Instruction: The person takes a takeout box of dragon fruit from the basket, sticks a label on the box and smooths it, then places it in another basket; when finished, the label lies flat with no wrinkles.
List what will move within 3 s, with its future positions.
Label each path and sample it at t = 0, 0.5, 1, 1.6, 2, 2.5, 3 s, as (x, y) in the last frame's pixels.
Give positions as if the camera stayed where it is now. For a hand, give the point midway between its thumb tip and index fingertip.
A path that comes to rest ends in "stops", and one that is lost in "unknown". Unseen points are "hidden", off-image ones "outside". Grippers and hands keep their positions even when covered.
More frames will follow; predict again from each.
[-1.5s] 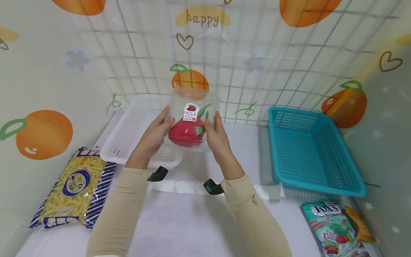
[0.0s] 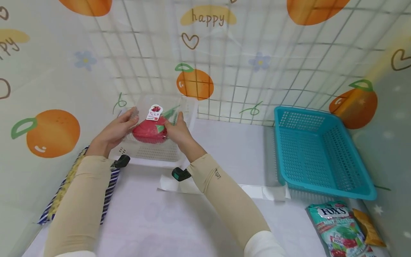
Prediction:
clear plastic box of dragon fruit: (154, 120) (156, 124) (157, 127) (158, 129) stops
left hand: (137, 113) (138, 117) (140, 120) (141, 122) stops
right hand: (173, 116) (173, 120) (174, 123) (175, 126) stops

